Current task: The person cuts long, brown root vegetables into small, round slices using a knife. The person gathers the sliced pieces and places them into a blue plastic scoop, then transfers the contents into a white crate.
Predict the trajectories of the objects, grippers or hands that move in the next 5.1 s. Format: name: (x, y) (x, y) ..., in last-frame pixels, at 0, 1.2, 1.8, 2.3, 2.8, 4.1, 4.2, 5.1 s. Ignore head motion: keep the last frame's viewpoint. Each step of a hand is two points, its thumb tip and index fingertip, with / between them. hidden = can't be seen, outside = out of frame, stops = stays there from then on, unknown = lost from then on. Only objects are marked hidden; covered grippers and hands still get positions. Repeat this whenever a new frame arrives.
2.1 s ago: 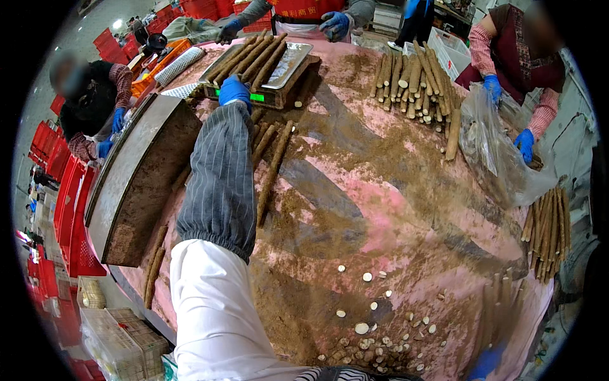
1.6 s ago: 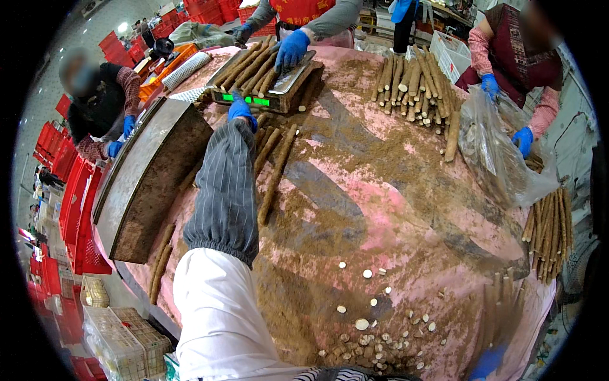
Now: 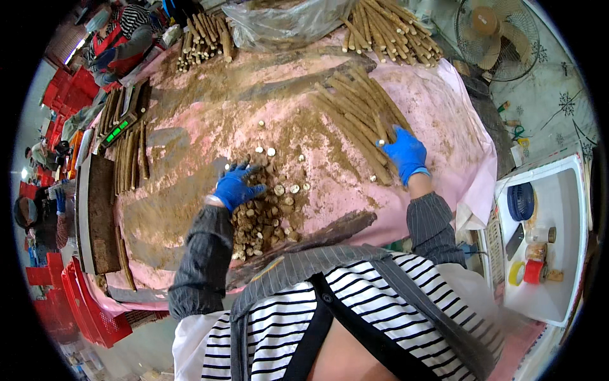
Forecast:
curved knife: (383, 131) (355, 119) (317, 131) (296, 176) (274, 195) (280, 180) (279, 174) (325, 166)
bunch of long brown roots: (350, 138) (312, 131) (269, 155) (269, 184) (211, 190) (215, 200) (219, 196) (150, 155)
left hand: (262, 185)/(258, 160) (312, 174)/(305, 152) (274, 170)/(274, 156) (270, 200)/(265, 185) (188, 175)/(185, 162) (225, 187)/(230, 171) (228, 184)/(234, 168) (159, 171)/(148, 161)
right hand: (381, 141)/(396, 127) (335, 132)/(337, 117) (304, 138)/(296, 130) (304, 181)/(293, 175) (271, 211)/(260, 190) (284, 198)/(282, 192) (289, 194)/(287, 191) (320, 170)/(319, 172)

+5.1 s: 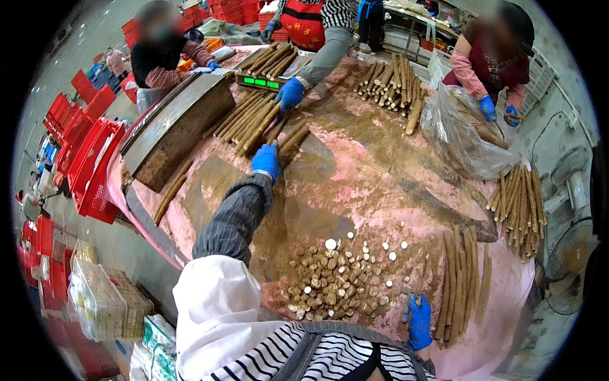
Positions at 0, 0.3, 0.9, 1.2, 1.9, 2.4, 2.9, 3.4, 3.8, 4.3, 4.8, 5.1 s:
curved knife: (417, 297) (443, 306) (462, 308) (455, 323) (453, 318) (451, 314) (442, 316) (481, 294) (485, 284) (478, 281) (474, 258) (464, 249)
bunch of long brown roots: (285, 143) (275, 124) (273, 135) stops
bunch of long brown roots: (449, 284) (449, 284) (449, 284) (449, 284) (449, 284) (446, 277) (430, 285) (443, 278) (458, 275) (444, 269) (390, 274) (373, 283)
left hand: (277, 160)/(275, 141) (273, 146)/(262, 124) (389, 236)/(398, 213) (370, 289)/(388, 271) (411, 283)/(423, 274) (440, 301)/(440, 301) (438, 293)/(436, 299) (432, 306)/(438, 284) (416, 312)/(429, 279) (398, 318)/(413, 271) (339, 312)/(358, 277) (323, 314)/(344, 287)
right hand: (412, 298)/(408, 296) (439, 308)/(443, 301) (459, 319)/(467, 312) (450, 331)/(461, 322) (446, 328)/(458, 318) (441, 323)/(451, 314) (428, 329)/(433, 315) (459, 301)/(468, 287) (452, 289)/(458, 279) (449, 288)/(449, 280) (444, 268)/(436, 260) (426, 278)/(416, 269)

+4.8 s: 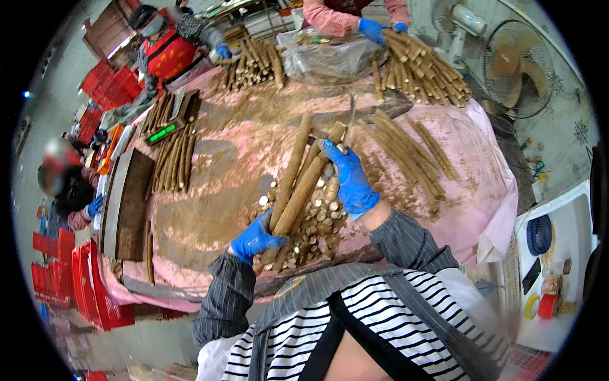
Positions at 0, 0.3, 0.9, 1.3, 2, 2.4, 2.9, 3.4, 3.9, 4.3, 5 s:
curved knife: (350, 119) (325, 118) (333, 124) (310, 150) (301, 207) (323, 213) (299, 183) (291, 175) (287, 209) (284, 210) (296, 211)
bunch of long brown roots: (301, 183) (291, 197) (294, 188) (288, 197) (274, 214) (284, 215) (246, 203) (254, 205) (248, 210) stops
left hand: (289, 240)/(288, 206) (277, 249)/(287, 222) (283, 233)/(277, 188) (295, 230)/(286, 185) (278, 241)/(272, 206) (284, 239)/(276, 208) (212, 189)/(222, 184) (242, 193)/(250, 184) (228, 203)/(236, 197) (237, 206)/(244, 202) (233, 208)/(246, 199)
right hand: (327, 144)/(322, 145) (311, 159)/(305, 161) (307, 165)/(300, 154) (280, 200)/(284, 179) (315, 219)/(304, 204) (325, 223)/(320, 214) (297, 197)/(288, 184) (293, 190)/(284, 195) (299, 220)/(293, 206) (298, 222)/(294, 209) (305, 221)/(300, 212)

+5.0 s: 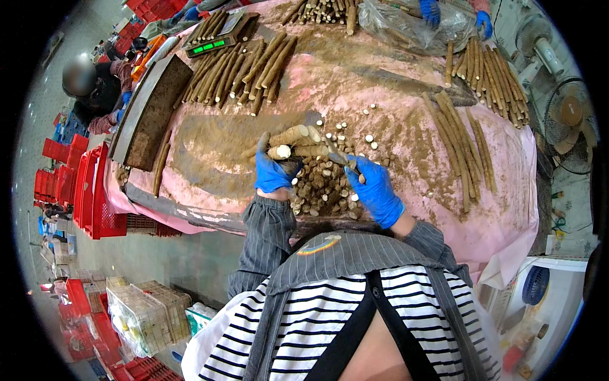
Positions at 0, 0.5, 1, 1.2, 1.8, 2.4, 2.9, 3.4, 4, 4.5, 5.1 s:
curved knife: (341, 157) (337, 163) (344, 165) (339, 166) (319, 168) (352, 196) (384, 189) (405, 185) (436, 164) (415, 218) (479, 150)
bunch of long brown roots: (290, 143) (292, 148) (285, 148) (275, 145) (283, 144) (265, 132) (252, 106) (247, 60) (234, 71) stops
pile of long brown roots: (268, 69) (268, 69) (268, 69) (268, 69) (268, 69) (268, 69) (268, 69) (268, 69) (262, 57) (259, 66) (259, 66)
left hand: (272, 133)/(290, 128) (276, 134)/(290, 129) (266, 137)/(281, 134) (261, 134)/(273, 134) (270, 132)/(286, 125) (244, 129)/(258, 121) (259, 107)/(263, 108) (253, 66)/(233, 64) (275, 79)/(276, 66) (306, 94)/(307, 79) (397, 173)/(404, 149)
right hand: (347, 171)/(345, 159) (353, 168)/(339, 152) (346, 172)/(349, 163) (338, 177)/(339, 170) (325, 180)/(323, 171) (346, 201)/(341, 197) (385, 201)/(377, 188) (402, 192)/(399, 181) (432, 179)/(433, 163) (421, 233)/(411, 235) (468, 162)/(480, 153)

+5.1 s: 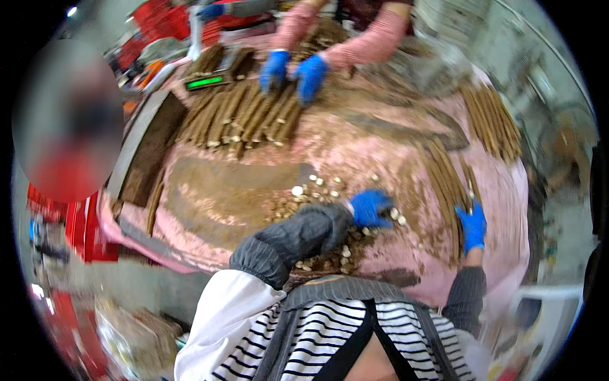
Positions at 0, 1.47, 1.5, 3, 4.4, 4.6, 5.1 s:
curved knife: (468, 195) (466, 190) (466, 191) (382, 118) (346, 164) (333, 195) (321, 214)
bunch of long brown roots: (443, 195) (443, 195) (443, 195) (335, 180) (304, 199) (293, 197) (307, 212)
left hand: (387, 225)/(395, 200) (397, 238)/(405, 222) (396, 236)/(404, 220) (326, 224)/(325, 186) (314, 230)/(310, 200) (304, 224)/(297, 199) (313, 234)/(307, 207)
right hand: (458, 208)/(469, 198) (457, 212)/(459, 204) (457, 212)/(460, 204) (350, 171)/(349, 145) (317, 202)/(323, 184) (329, 209)/(327, 193) (341, 231)/(336, 216)

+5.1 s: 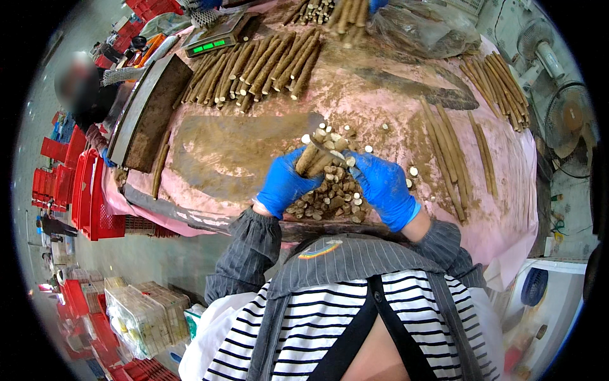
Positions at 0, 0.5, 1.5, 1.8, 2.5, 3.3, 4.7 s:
curved knife: (331, 152) (353, 163) (357, 158) (351, 136) (324, 158) (341, 159) (352, 128)
bunch of long brown roots: (316, 158) (325, 175) (285, 146) (290, 147) (290, 152) (280, 155) (306, 144)
left hand: (322, 177)/(317, 150) (328, 188)/(329, 159) (236, 116)/(239, 104) (275, 132)/(281, 120) (277, 140)/(285, 134) (263, 139)/(273, 122) (278, 154)/(293, 129)
right hand: (352, 170)/(347, 154) (368, 179)/(363, 170) (346, 174)/(343, 149) (336, 154)/(331, 145) (338, 175)/(335, 162) (342, 186)/(337, 172) (336, 165)/(334, 136)

